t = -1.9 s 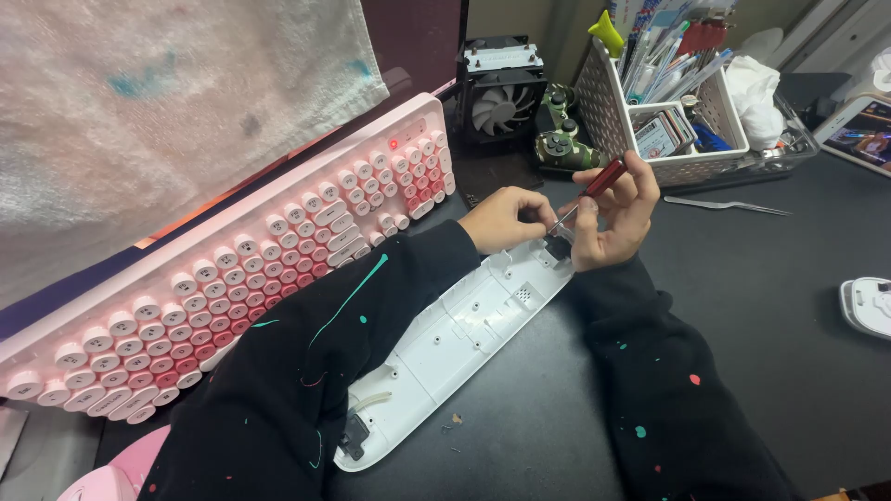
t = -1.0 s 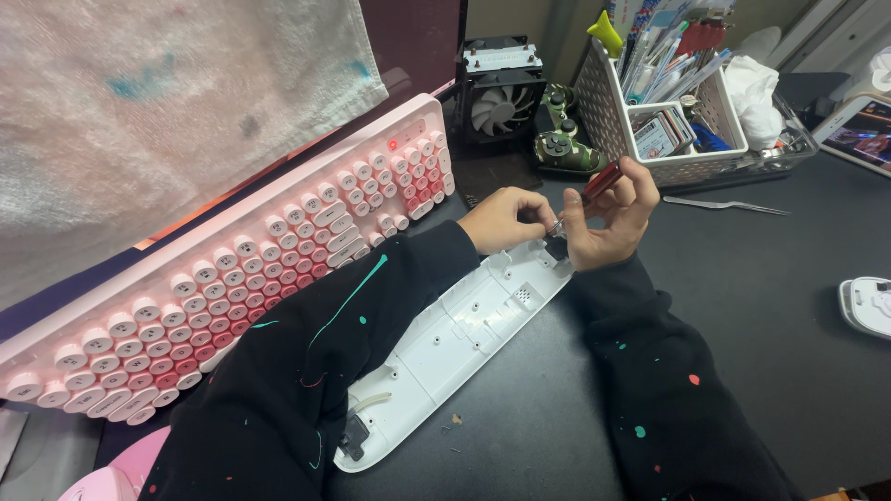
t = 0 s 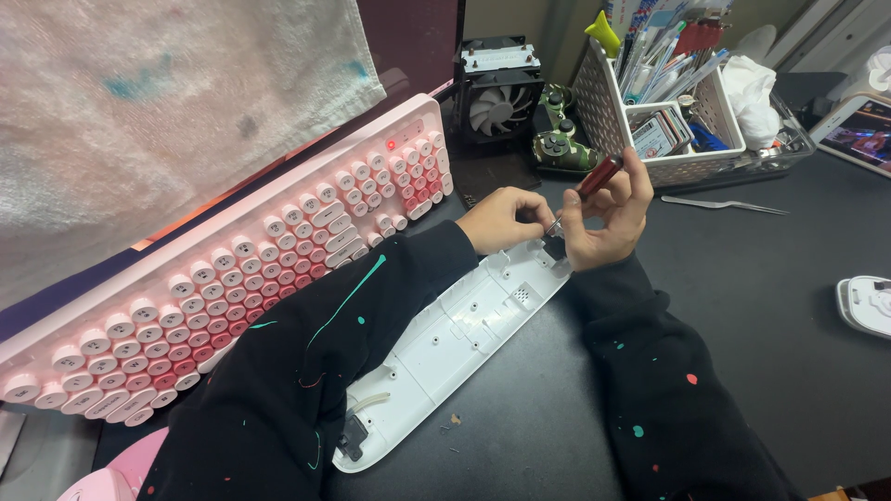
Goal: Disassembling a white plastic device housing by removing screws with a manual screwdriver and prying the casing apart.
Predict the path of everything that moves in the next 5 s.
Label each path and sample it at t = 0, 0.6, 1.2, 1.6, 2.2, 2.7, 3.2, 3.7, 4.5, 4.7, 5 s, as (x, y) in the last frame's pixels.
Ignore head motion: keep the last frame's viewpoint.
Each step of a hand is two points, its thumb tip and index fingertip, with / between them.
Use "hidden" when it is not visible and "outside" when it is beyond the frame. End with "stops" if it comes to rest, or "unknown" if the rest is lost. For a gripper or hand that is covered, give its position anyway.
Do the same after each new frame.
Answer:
right hand: (571, 189)/(633, 150) (583, 193)/(632, 151) (573, 190)/(627, 156) (572, 191)/(624, 161) (575, 188)/(633, 149) (577, 195)/(626, 154) (573, 193)/(621, 147) (571, 191)/(617, 156) (578, 190)/(615, 154) (591, 186)/(616, 152) (579, 183)/(610, 152)

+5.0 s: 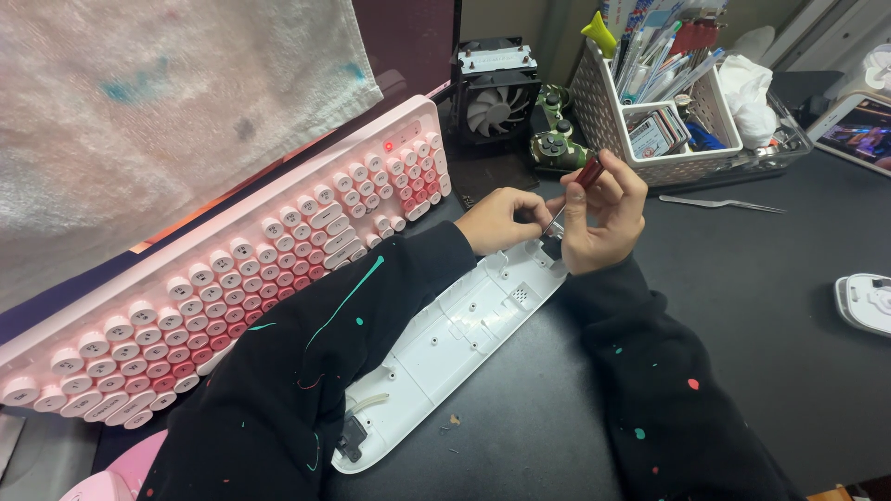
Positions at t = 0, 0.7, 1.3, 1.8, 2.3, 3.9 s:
red-handled screwdriver: (581, 182) (572, 179) (570, 177) (595, 169) (645, 168) hidden
right hand: (575, 183)/(605, 152) (581, 179)/(608, 129) (576, 174)/(584, 141) (610, 161)/(627, 137) (669, 163)/(694, 141) (567, 203)/(550, 192)

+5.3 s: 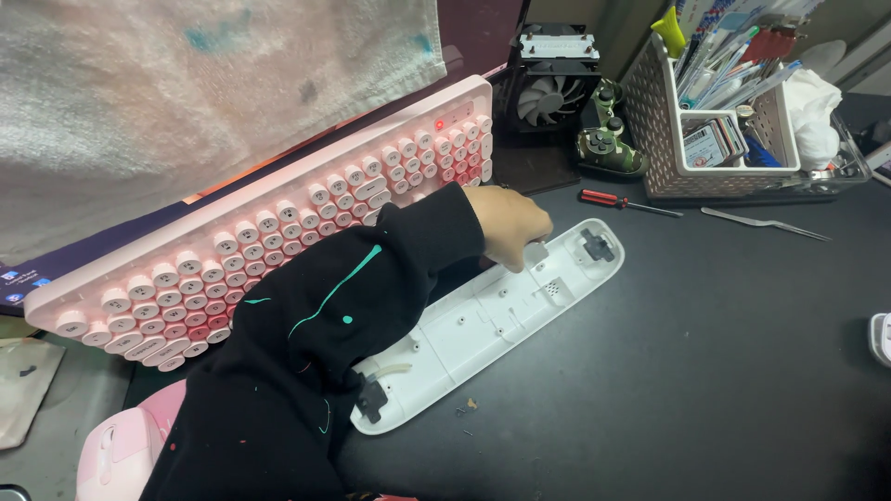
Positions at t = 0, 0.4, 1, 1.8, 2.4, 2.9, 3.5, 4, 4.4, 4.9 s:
white plastic housing cover: (483, 326) (507, 299) (549, 269) (558, 255) (560, 256) (563, 253) (567, 245) (624, 247) (662, 237) (702, 194)
white housing half with circuit board: (881, 338) (855, 337) (676, 301) (641, 296) (642, 297) (644, 295) (642, 293) (639, 307) stops
left hand: (512, 254)/(533, 242) (536, 239)/(551, 230) (536, 208)/(565, 205) (538, 196)/(590, 187) (541, 197)/(592, 189) (542, 193)/(596, 183) (537, 184)/(589, 173) (617, 189)/(657, 141) (640, 194)/(667, 209) (642, 180)/(687, 176)

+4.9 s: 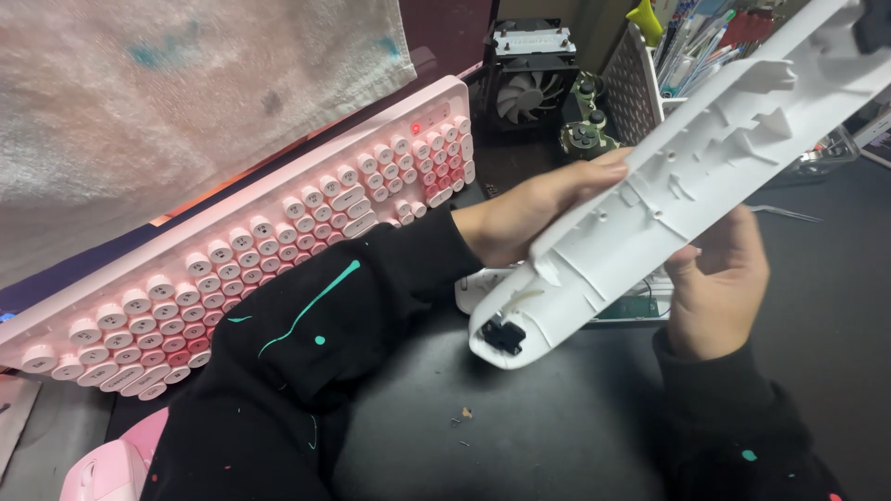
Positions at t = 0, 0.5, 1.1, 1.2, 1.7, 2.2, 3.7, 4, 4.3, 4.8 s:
red-handled screwdriver: hidden hidden (611, 201) (611, 201) (611, 201) (611, 201) (611, 201) (611, 201) (611, 201) (585, 193)
white plastic housing cover: (686, 182) (699, 229) (623, 283) (623, 284) (624, 284) (623, 284) (620, 286) (619, 286) (627, 306) (623, 313)
left hand: (623, 172)/(670, 165) (637, 301)/(677, 185) (608, 333)/(662, 261) (610, 333)/(659, 263) (612, 332)/(627, 266) (539, 312)/(595, 245) (514, 317)/(587, 246) (510, 315)/(589, 246) (526, 354)/(592, 267) (528, 205)/(521, 194)
right hand: (678, 253)/(707, 184) outside (804, 234)/(742, 242) (806, 233)/(742, 242) (778, 241)/(734, 240) (778, 246)/(746, 240) (750, 252)/(731, 252) (750, 252)/(732, 254) (724, 251)/(716, 249) (599, 205)/(588, 185)

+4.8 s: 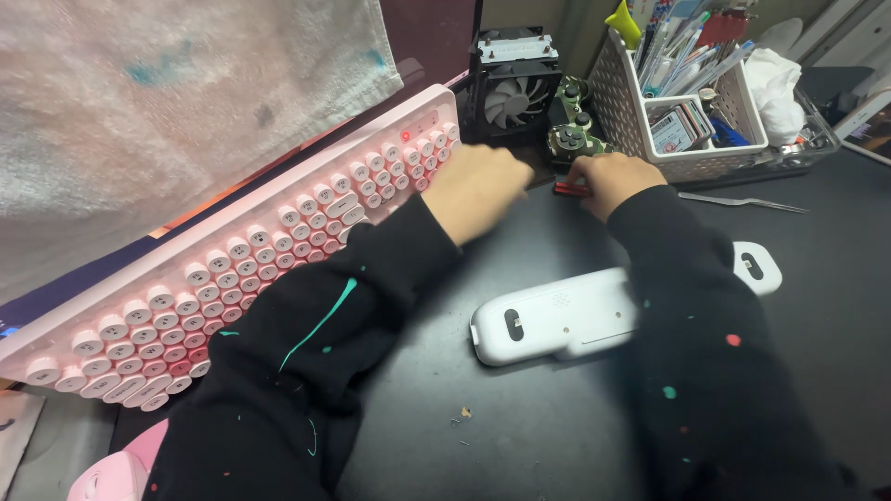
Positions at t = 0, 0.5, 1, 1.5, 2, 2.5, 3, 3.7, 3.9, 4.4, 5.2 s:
red-handled screwdriver: (574, 191) (568, 211) (558, 213) (558, 216) (559, 216) (560, 214) (567, 195) (589, 189) (595, 185) stops
left hand: (518, 204)/(511, 193) (475, 181)/(482, 189) (483, 179)/(489, 188) (484, 186)/(489, 191) (484, 189)/(489, 190) (488, 192)/(491, 189) (508, 187)/(512, 184) (557, 189)/(560, 182) stops
right hand: (589, 202)/(577, 183) (580, 225)/(569, 204) (576, 227)/(564, 206) (575, 228)/(564, 208) (576, 229)/(565, 209) (575, 229)/(565, 209) (576, 214)/(569, 188) (572, 199)/(564, 186) (569, 189)/(565, 177) (566, 184)/(564, 176) (565, 181)/(564, 177)

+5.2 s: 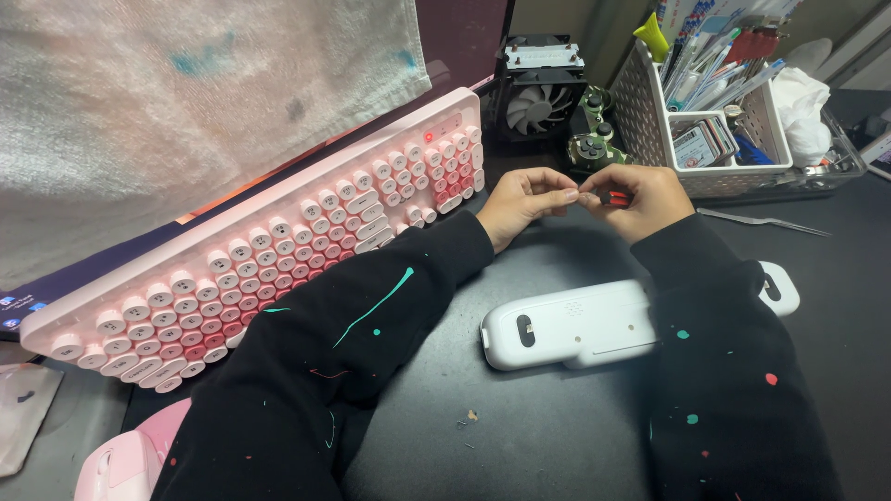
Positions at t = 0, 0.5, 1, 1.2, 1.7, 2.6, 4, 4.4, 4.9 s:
red-handled screwdriver: (618, 199) (616, 202) (616, 198) (617, 198) (621, 200) (550, 298) (575, 231) (569, 255) (565, 265)
white plastic housing cover: (629, 317) (629, 317) (629, 317) (629, 317) (629, 317) (629, 317) (571, 325) stops
left hand: (577, 194)/(577, 186) (577, 196)/(577, 188) (579, 196)/(577, 190) (579, 196)/(578, 191) (577, 194)/(577, 189) (582, 209)/(584, 201) (589, 255)/(583, 267) (577, 277)/(582, 266) (590, 276)/(584, 267)
right hand: (584, 192)/(582, 188) (584, 197)/(583, 189) (584, 197)/(582, 192) (584, 198)/(583, 193) (586, 200)/(585, 196) (541, 321)/(530, 323) (580, 239)/(603, 165) (561, 267)/(591, 208) (556, 287)/(582, 221)

